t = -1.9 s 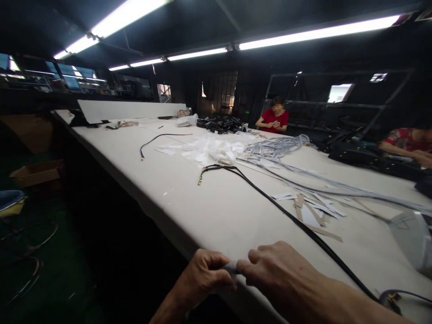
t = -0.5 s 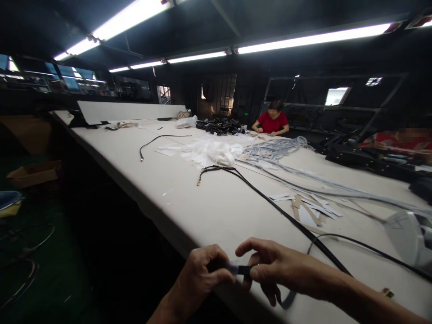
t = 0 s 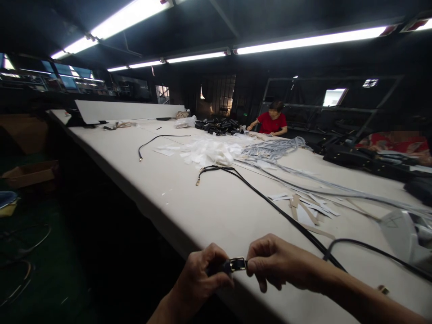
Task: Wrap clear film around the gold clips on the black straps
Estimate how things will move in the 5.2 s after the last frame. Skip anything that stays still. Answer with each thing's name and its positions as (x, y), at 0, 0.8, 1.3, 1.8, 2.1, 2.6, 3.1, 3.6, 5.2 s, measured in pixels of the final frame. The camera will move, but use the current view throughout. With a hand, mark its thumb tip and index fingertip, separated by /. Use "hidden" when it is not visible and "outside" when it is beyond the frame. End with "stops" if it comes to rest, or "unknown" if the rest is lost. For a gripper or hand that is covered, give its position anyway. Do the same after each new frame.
black strap with gold clips: (283, 274) (291, 296) (324, 268) (306, 306) (308, 273) (310, 265) (240, 267) (238, 229) hidden
long clear film sleeve: (223, 268) (217, 279) (223, 285) (220, 273) (223, 276) (228, 280) (178, 285) (122, 291) hidden
left hand: (229, 283)/(225, 271) (228, 268)/(232, 272) (235, 271)/(224, 270) (229, 269)/(224, 281) (228, 268)/(231, 283) (222, 270)/(228, 279) (229, 252)/(233, 265) (127, 270)/(130, 275) unknown
right hand: (251, 269)/(252, 278) (241, 263)/(250, 272) (241, 272)/(237, 273) (239, 269)/(237, 270) (246, 283)/(237, 276) (251, 284)/(250, 293) (249, 273)/(258, 280) (317, 209)/(329, 211) unknown

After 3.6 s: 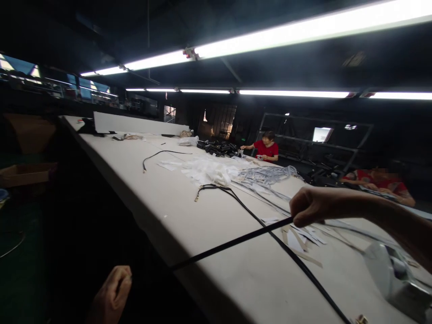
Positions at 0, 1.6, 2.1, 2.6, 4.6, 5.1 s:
black strap with gold clips: (233, 243) hidden (281, 183) (273, 202) hidden hidden
black strap with gold clips: (283, 247) (283, 247) (283, 247) (283, 247) (227, 192) (229, 192)
long clear film sleeve: (118, 297) hidden (281, 183) (273, 202) hidden hidden

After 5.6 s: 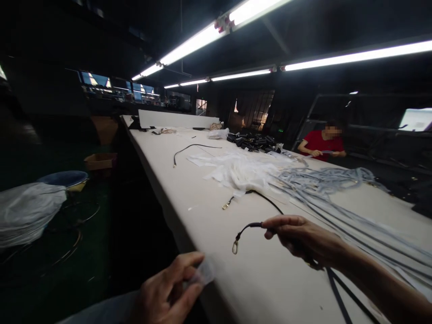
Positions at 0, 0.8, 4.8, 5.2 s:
black strap with gold clips: (329, 274) hidden outside outside
long clear film sleeve: (121, 304) outside outside outside
left hand: (205, 290)/(207, 265) outside outside outside
right hand: (273, 229)/(262, 226) outside outside outside

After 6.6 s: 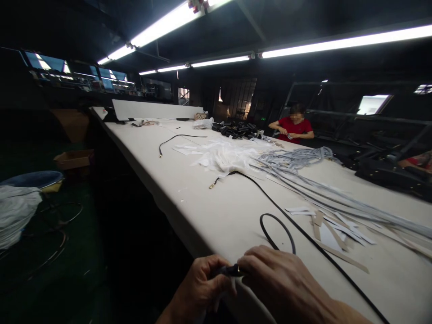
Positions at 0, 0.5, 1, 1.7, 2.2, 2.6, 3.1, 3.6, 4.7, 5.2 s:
black strap with gold clips: (267, 234) (275, 245) (279, 248) (249, 275) (244, 243) (223, 221) (201, 193) (195, 192) hidden hidden
long clear film sleeve: (223, 273) (225, 283) (228, 283) (228, 280) (166, 300) (187, 279) (129, 296) (146, 261) hidden hidden
left hand: (233, 276)/(234, 278) (230, 287)/(231, 268) (237, 299)/(235, 273) (236, 277)/(236, 288) (184, 260)/(181, 278) (195, 256)/(215, 258) (111, 242)/(128, 258) (151, 197)/(183, 198) unknown
right hand: (248, 279)/(243, 277) (245, 286)/(250, 299) (250, 292)/(250, 305) (254, 280)/(265, 293) (306, 243)/(313, 246) (238, 225)/(254, 227) (257, 174)/(270, 174) (242, 99)/(267, 118) unknown

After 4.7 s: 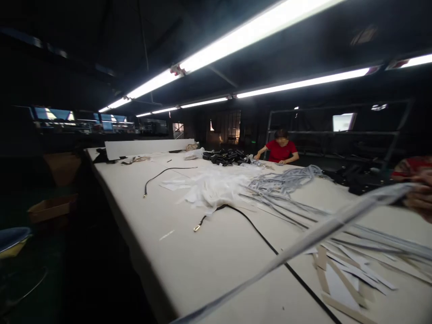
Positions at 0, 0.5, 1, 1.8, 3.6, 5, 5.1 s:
black strap with gold clips: (290, 268) (290, 268) (261, 234) (254, 251) (240, 269) outside outside
long clear film sleeve: hidden hidden hidden (212, 200) hidden outside outside

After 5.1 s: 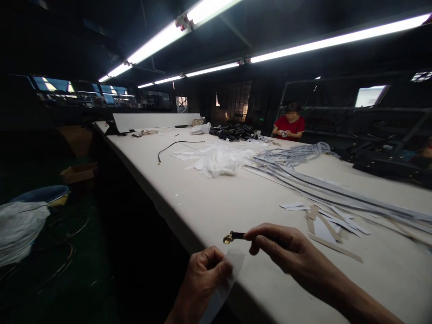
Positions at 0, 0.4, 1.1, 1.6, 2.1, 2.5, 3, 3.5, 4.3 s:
black strap with gold clips: (290, 261) (301, 277) (295, 285) (297, 287) (285, 272) (305, 283) (317, 293) (317, 297) (343, 310)
long clear film sleeve: (223, 288) (215, 284) (206, 298) (206, 298) (211, 306) (214, 299) (220, 298) (224, 297) (253, 298)
left hand: (234, 261)/(226, 276) (223, 268)/(221, 282) (217, 282)/(223, 291) (215, 281)/(223, 289) (227, 287)/(229, 289) (218, 279)/(228, 290) (223, 282)/(234, 292) (233, 279)/(230, 284) (253, 285)/(250, 298)
right hand: (253, 238)/(244, 243) (269, 234)/(259, 243) (252, 249)/(246, 261) (250, 251)/(246, 266) (245, 254)/(240, 262) (263, 240)/(259, 252) (268, 254)/(262, 268) (260, 261)/(253, 273) (311, 267)/(299, 274)

